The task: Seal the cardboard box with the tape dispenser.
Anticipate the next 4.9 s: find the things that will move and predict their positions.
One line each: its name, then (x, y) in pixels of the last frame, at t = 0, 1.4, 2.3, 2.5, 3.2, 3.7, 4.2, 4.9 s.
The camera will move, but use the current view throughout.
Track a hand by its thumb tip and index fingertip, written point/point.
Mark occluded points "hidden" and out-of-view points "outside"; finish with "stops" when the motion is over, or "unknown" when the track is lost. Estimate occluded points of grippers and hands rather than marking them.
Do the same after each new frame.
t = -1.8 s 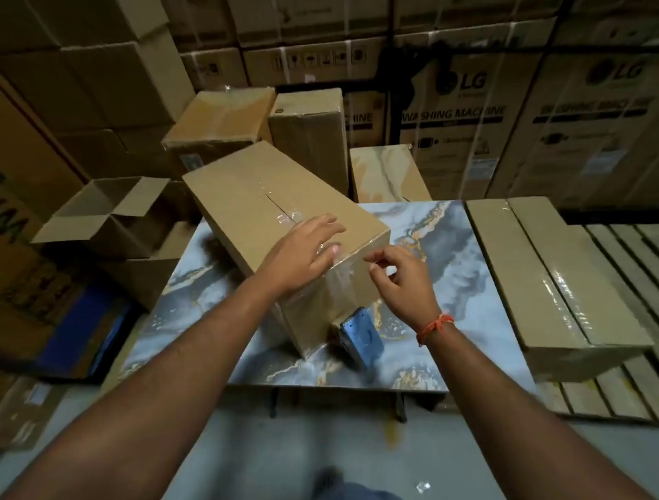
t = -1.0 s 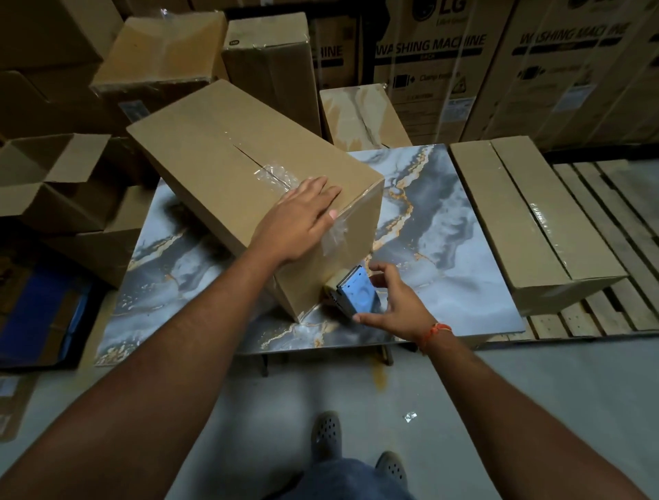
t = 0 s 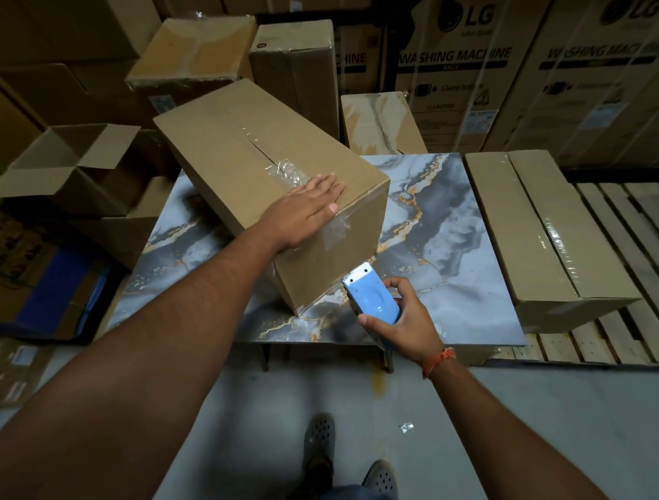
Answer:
blue tape dispenser with clear tape roll: (371, 296) (377, 309) (374, 301) (369, 299) (365, 289) (367, 288) (389, 341) (387, 317)
left hand: (333, 204)/(341, 182) (333, 208)/(347, 186) (338, 211)/(347, 186) (342, 221)/(347, 185) (346, 225)/(347, 184) (347, 231)/(348, 183) (346, 232)/(347, 180) (348, 237)/(348, 183)
right hand: (359, 319)/(382, 289) (370, 337)/(376, 303) (370, 328)/(371, 297) (366, 326)/(367, 295) (349, 288)/(351, 271) (342, 277)/(344, 265) (367, 331)/(377, 319) (373, 320)/(377, 297)

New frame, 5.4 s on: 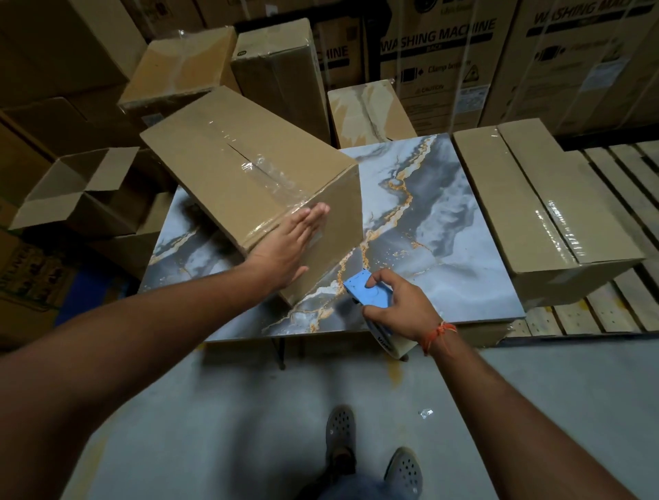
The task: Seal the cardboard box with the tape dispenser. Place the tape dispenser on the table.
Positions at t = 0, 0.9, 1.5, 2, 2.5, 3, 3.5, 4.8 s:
blue tape dispenser with clear tape roll: (376, 307) (326, 260) (362, 265) (349, 265) (349, 265) (350, 260) (388, 245) (374, 234)
large taped cardboard box: (257, 186) (230, 174) stops
left hand: (313, 268)/(321, 215) (275, 232)/(294, 190) (267, 199)/(286, 196) (258, 197)/(281, 177) (255, 196)/(279, 178) (285, 246)/(310, 238) (364, 256)/(347, 257) (366, 253)/(368, 231)
right hand: (364, 309)/(372, 287) (325, 284)/(329, 260) (360, 291)/(350, 269) (243, 228)/(283, 205) (251, 237)/(287, 231) (338, 271)/(362, 264) (381, 279)/(389, 264) (384, 214)/(370, 198)

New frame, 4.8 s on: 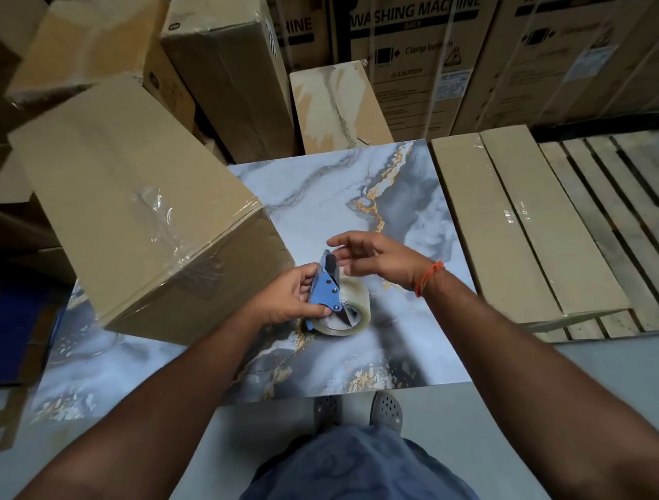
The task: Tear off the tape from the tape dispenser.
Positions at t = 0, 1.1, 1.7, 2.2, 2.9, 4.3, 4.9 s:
blue tape dispenser with clear tape roll: (336, 299) (334, 307) (332, 312) (332, 312) (333, 306) (326, 300) (331, 300)
left hand: (328, 315)/(331, 282) (326, 322)/(330, 289) (324, 328)/(328, 294) (323, 328)/(330, 296) (323, 324)/(330, 289) (317, 322)/(319, 285) (335, 323)/(323, 286)
right hand: (348, 272)/(332, 247) (344, 270)/(338, 264) (348, 278)/(336, 257) (342, 279)/(327, 254) (335, 272)/(331, 243) (342, 274)/(348, 281) (358, 285)/(360, 274)

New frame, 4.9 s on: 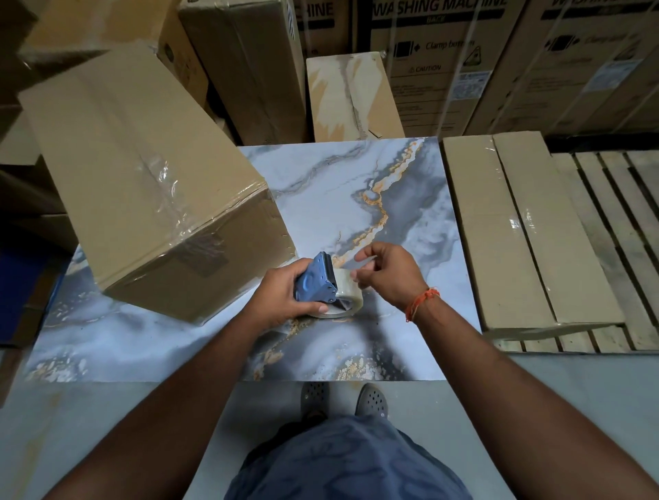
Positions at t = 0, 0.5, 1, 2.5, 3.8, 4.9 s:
blue tape dispenser with clear tape roll: (327, 287) (341, 297) (335, 289) (325, 282) (336, 291) (336, 290)
left hand: (329, 310)/(321, 273) (341, 320)/(339, 285) (341, 313)/(329, 278) (327, 306)/(320, 272) (339, 320)/(324, 279) (430, 332)/(431, 307)
right hand: (356, 275)/(359, 264) (365, 277)/(367, 265) (361, 270)/(367, 257) (398, 238)/(402, 227) (421, 274)/(422, 248) (436, 321)/(434, 317)

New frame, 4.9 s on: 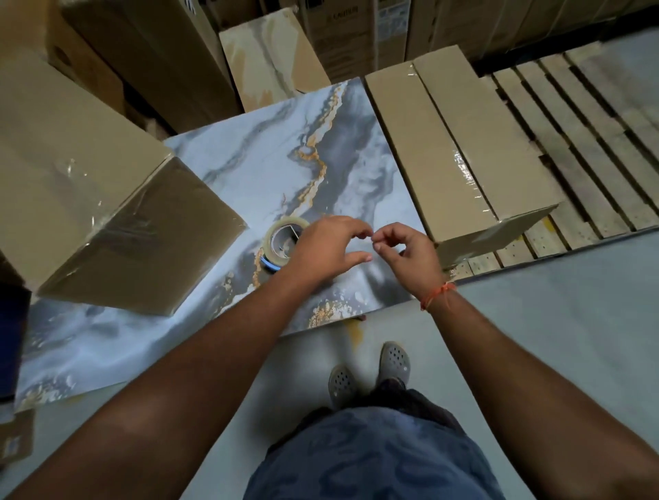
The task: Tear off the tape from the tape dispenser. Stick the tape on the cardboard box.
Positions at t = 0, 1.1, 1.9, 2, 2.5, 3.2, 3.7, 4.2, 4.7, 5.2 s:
blue tape dispenser with clear tape roll: (285, 245) (285, 245) (285, 245) (285, 245) (285, 245) (285, 245) (285, 245) (285, 245) (302, 252) (307, 242)
left hand: (372, 255)/(369, 233) (369, 234)/(370, 228) (363, 240)/(369, 229) (364, 241)/(369, 230) (363, 246)/(369, 240) (368, 252)/(369, 240) (368, 241)/(367, 240) (342, 249)/(335, 227) (311, 292)/(306, 244) (305, 256)/(303, 248)
right hand: (378, 245)/(374, 242) (372, 248)/(372, 243) (374, 249)/(379, 241) (371, 251)/(376, 243) (366, 261)/(370, 250) (373, 258)/(371, 256) (364, 257)/(370, 240) (364, 255)/(364, 248) (367, 248)/(364, 243) (369, 219)/(365, 215)

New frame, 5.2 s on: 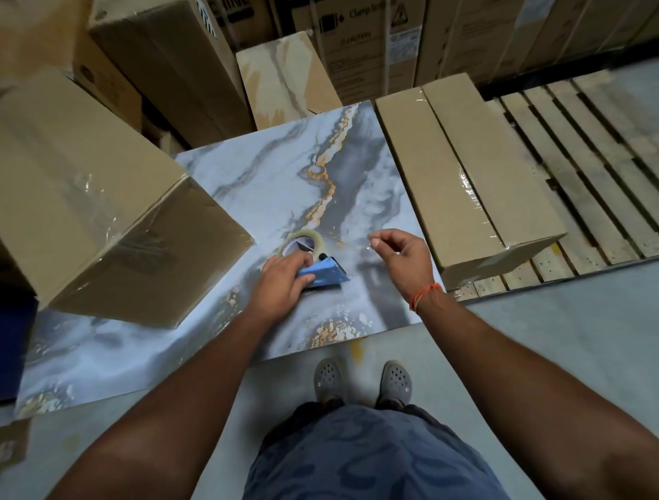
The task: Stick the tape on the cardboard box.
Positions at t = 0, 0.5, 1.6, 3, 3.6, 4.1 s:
blue tape dispenser with clear tape roll: (313, 262) (303, 257) (329, 235) (302, 277) (301, 272) (294, 274)
left hand: (310, 276)/(309, 268) (294, 244)/(300, 232) (340, 249)/(332, 227) (314, 256)/(316, 256) (307, 251)/(311, 253) (293, 237)/(300, 237)
right hand: (376, 243)/(371, 238) (358, 207)/(362, 196) (342, 229)/(346, 221) (366, 257)/(364, 243) (361, 255)/(358, 242) (337, 247)/(333, 232)

